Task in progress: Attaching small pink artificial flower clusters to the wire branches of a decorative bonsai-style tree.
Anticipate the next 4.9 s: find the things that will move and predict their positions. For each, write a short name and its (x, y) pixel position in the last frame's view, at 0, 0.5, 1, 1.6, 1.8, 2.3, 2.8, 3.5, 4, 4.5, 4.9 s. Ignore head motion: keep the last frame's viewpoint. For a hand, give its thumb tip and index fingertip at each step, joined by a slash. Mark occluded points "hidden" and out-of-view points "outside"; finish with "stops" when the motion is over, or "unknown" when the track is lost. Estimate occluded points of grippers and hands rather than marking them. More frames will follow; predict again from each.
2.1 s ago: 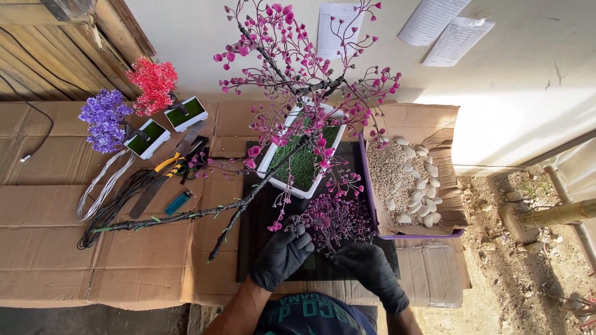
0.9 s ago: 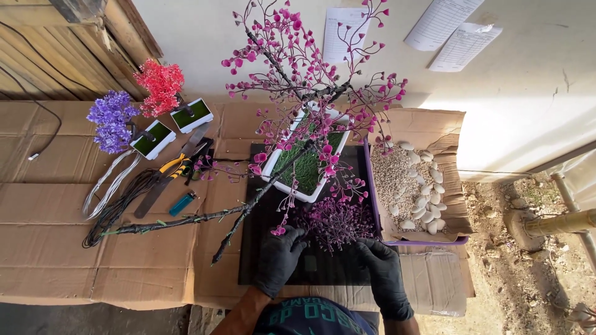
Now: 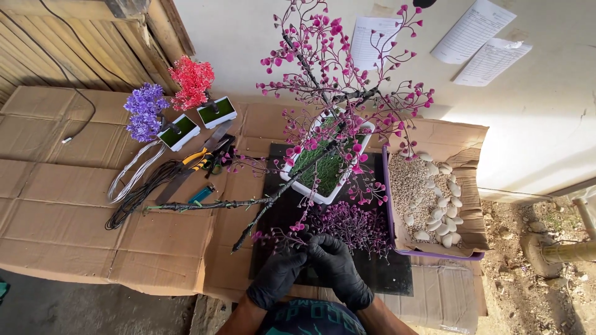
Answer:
pink artificial flower sprig: (277, 238) (263, 245) (200, 193) (208, 185) (214, 184) (216, 183) (214, 182) (217, 188) (222, 191) (222, 187) (229, 183)
left hand: (304, 253)/(306, 232) (291, 240)/(288, 230) (252, 215)/(245, 207) (250, 190)/(257, 180) (256, 189)/(261, 178) (261, 189)/(264, 179) (265, 186)/(265, 177) (265, 178)/(264, 170) (267, 185)/(265, 178) (265, 191)/(262, 185) (303, 241)/(300, 232)
right hand: (310, 244)/(308, 247) (294, 234)/(295, 242) (331, 215)/(328, 212) (290, 196)/(291, 189) (289, 193)/(289, 186) (290, 192)/(289, 186) (290, 192)/(288, 185) (292, 199)/(288, 186) (295, 199)/(290, 188) (318, 238)/(322, 231) (347, 267)/(352, 255)

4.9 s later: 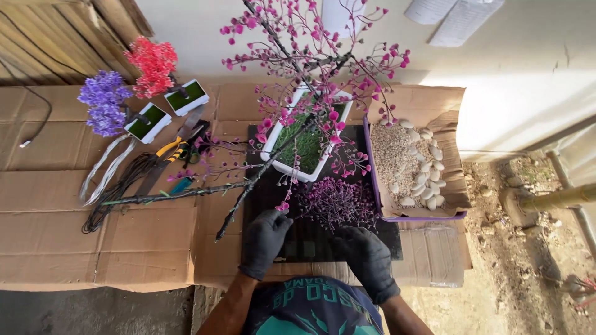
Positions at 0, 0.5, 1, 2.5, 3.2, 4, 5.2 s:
pink artificial flower sprig: hidden hidden hidden (80, 291) (56, 244) (71, 227) (86, 212)
left hand: (292, 221)/(288, 213) (310, 216)/(305, 214) (305, 216)/(305, 216) (116, 289)/(116, 302) (120, 190)/(107, 180) (107, 202)/(108, 186) (83, 206)/(103, 187)
right hand: (337, 242)/(341, 229) (335, 232)/(339, 229) (336, 233)/(341, 224) (226, 260)/(221, 244) (174, 206)/(168, 191) stops

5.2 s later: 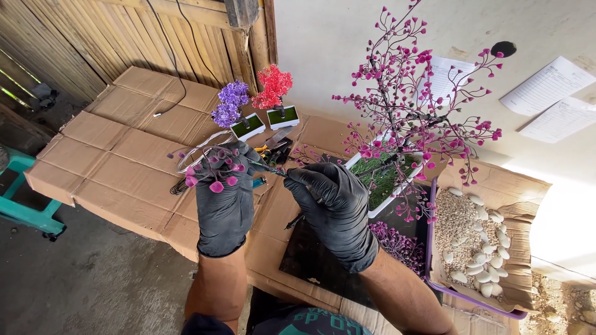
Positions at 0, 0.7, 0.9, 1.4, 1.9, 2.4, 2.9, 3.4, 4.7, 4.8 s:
pink artificial flower sprig: (210, 167) (239, 188) (236, 190) (219, 185) (222, 196) (224, 198) (215, 191) (206, 184) stops
left hand: (209, 163)/(226, 154) (225, 172)/(238, 162) (228, 175)/(243, 166) (238, 172)/(251, 164) (245, 171)/(256, 164) (245, 180)/(256, 173) (246, 176)/(256, 170) (239, 200)/(246, 195) (370, 251)/(369, 246) (374, 247)/(374, 244)
right hand: (292, 177)/(293, 167) (291, 180)/(292, 171) (290, 180)/(292, 170) (291, 179)/(292, 169) (291, 180)/(293, 170) (293, 180)/(294, 171) (295, 183)/(301, 167) (335, 256)/(339, 247) (387, 260)/(397, 244) (382, 268)/(394, 244)

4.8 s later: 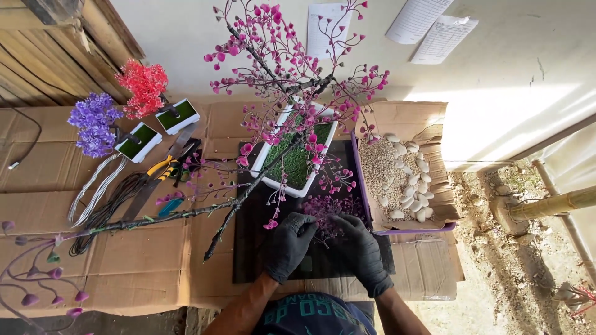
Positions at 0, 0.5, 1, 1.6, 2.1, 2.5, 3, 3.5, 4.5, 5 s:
pink artificial flower sprig: hidden (344, 220) (357, 207) (322, 249) (228, 314) outside outside outside (82, 184) (68, 188)
left hand: (317, 226)/(316, 223) (334, 228)/(319, 200) (308, 226)/(318, 208) (323, 263)/(320, 246) (271, 295)/(261, 277) outside/(243, 294) (237, 324)/(229, 319) outside (140, 212)/(123, 195) (157, 204)/(150, 193)
right hand: (330, 243)/(334, 216) (358, 217)/(356, 220) (384, 197)/(381, 199) (355, 242)/(348, 240) (266, 286)/(263, 283) (242, 294)/(240, 288) (225, 322)/(225, 321) outside (139, 204)/(143, 188) (131, 205)/(133, 192)

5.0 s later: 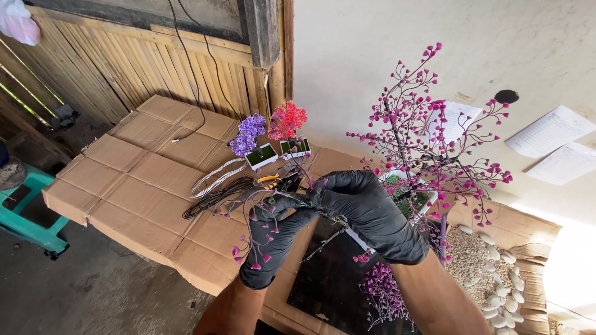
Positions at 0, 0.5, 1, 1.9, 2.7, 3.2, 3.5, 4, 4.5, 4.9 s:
pink artificial flower sprig: (298, 167) (285, 162) (306, 161) stops
pink artificial flower sprig: hidden hidden hidden hidden hidden (420, 285) (401, 283) (360, 306) outside (278, 307)
left hand: (276, 206)/(275, 196) (274, 211)/(275, 200) (300, 204)/(302, 190) (312, 212)/(315, 202) (321, 278)/(325, 276) (404, 308)/(402, 283) (383, 297)/(385, 288) unknown
right hand: (304, 194)/(308, 186) (304, 198)/(304, 189) (306, 201)/(310, 192) (366, 320)/(362, 308) (458, 286)/(458, 287) (446, 292)/(447, 290) (424, 293)/(427, 290) unknown

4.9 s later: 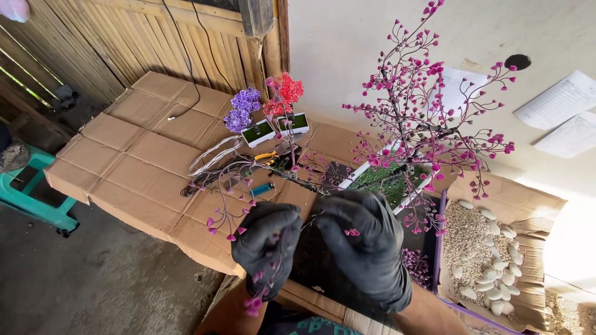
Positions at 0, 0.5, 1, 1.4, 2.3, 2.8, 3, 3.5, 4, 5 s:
pink artificial flower sprig: (222, 194) (222, 194) (222, 194) (222, 194) (222, 194) (222, 194) (222, 194) (222, 194) (221, 177) (220, 177)
pink artificial flower sprig: (265, 274) (243, 241) (222, 228) (220, 209) (224, 204) (232, 209) (233, 207) (237, 214) (224, 213) (224, 213)
left hand: (301, 224)/(292, 216) (272, 195)/(267, 189) (235, 197)/(228, 189) (262, 190)/(261, 175) (263, 188)/(263, 175) (266, 187)/(267, 173) (264, 186)/(265, 171) (246, 189)/(248, 175) (196, 180)/(217, 167) (217, 192)/(218, 168)
right hand: (320, 215)/(323, 207) (294, 175)/(297, 168) (295, 174)/(301, 167) (293, 176)/(302, 167) (299, 183)/(305, 172) (301, 180)/(305, 172) (298, 180)/(303, 172) (301, 184)/(313, 177) (273, 187)/(279, 178) (278, 203)/(288, 193)

